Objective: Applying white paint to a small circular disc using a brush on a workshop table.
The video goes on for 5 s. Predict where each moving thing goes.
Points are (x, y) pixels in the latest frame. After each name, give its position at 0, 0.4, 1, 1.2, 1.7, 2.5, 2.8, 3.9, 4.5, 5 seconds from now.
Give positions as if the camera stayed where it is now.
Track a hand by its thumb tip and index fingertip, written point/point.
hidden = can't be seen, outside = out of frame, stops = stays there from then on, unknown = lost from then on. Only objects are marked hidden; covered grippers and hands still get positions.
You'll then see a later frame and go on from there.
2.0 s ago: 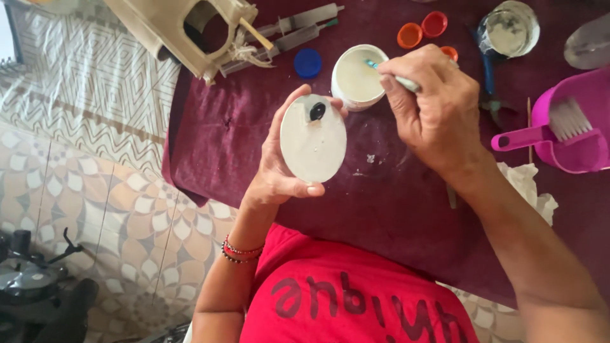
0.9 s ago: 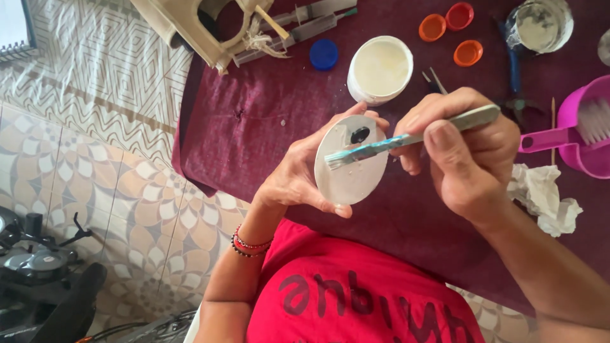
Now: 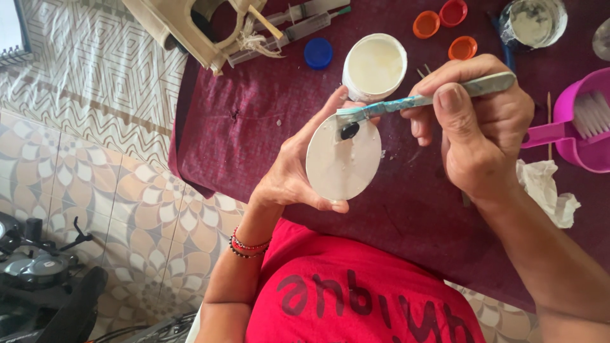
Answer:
white disc with black ring: (343, 157) (339, 151) (343, 151) (346, 153) (325, 151) (321, 169) (320, 172) (300, 154) (292, 156) (292, 156)
paintbrush with blue-stained handle: (424, 99) (424, 106) (467, 94) (458, 98) (462, 91) (422, 136) (398, 143) (394, 148) (388, 166) (390, 173)
left hand: (345, 212)/(342, 92) (344, 203)/(329, 86) (345, 205)/(330, 106) (347, 207)/(334, 98) (314, 207)/(324, 103) (321, 159)/(371, 155) (265, 169)/(361, 150) (245, 176)/(335, 100) (243, 181)/(327, 93) (244, 185)/(324, 87)
right hand: (443, 89)/(429, 91) (439, 92)/(425, 97) (499, 79)/(483, 84) (488, 81)/(473, 87) (493, 76)/(477, 82) (470, 137)/(460, 130) (437, 141)/(420, 139) (414, 162)/(406, 152) (402, 176)/(397, 168) (400, 178)/(398, 175)

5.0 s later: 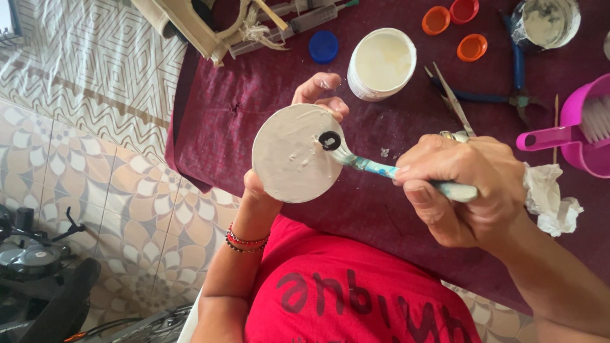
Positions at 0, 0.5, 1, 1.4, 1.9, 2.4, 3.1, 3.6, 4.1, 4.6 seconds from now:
white disc with black ring: (298, 153) (299, 147) (308, 152) (299, 142) (297, 142) (307, 147) (312, 148) (319, 155) (349, 151) (349, 137)
paintbrush with blue-stained handle: (400, 174) (402, 186) (380, 169) (411, 191) (395, 198) (379, 172) (390, 200) (390, 153) (461, 143) (444, 144)
left hand: (248, 182)/(332, 82) (245, 179)/(330, 74) (273, 188)/(338, 115) (281, 153)/(330, 88) (277, 150)/(323, 68) (278, 188)/(332, 106) (283, 187)/(338, 104) (289, 195)/(347, 108) (360, 203)/(340, 105) (376, 178)/(335, 100)
right hand: (412, 180)/(409, 176) (412, 184)/(411, 194) (398, 194)/(385, 170) (432, 185)/(411, 191) (409, 187)/(391, 195) (402, 184)/(385, 174) (408, 193)/(389, 198) (415, 175)/(388, 160) (508, 156)/(470, 141) (477, 149)/(454, 143)

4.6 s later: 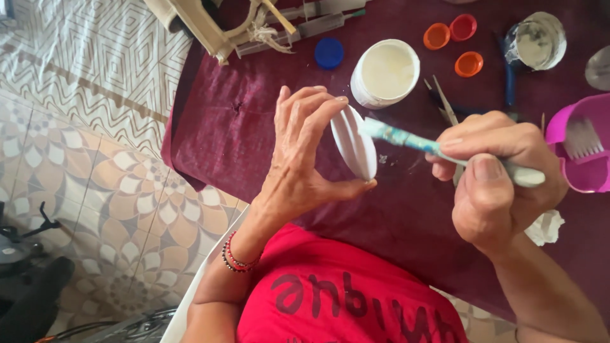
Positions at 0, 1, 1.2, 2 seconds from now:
white disc with black ring: (354, 142) (340, 120) (334, 97) (344, 47)
paintbrush with blue-stained handle: (448, 152) (487, 164) (554, 114) (517, 53)
left hand: (377, 183)/(343, 105) (366, 159)/(324, 81) (365, 139)/(314, 52) (387, 89)/outside
right hand: (480, 157)/(456, 151) (533, 166)/(495, 159) (587, 159)/(583, 135) (452, 93)/(448, 97)

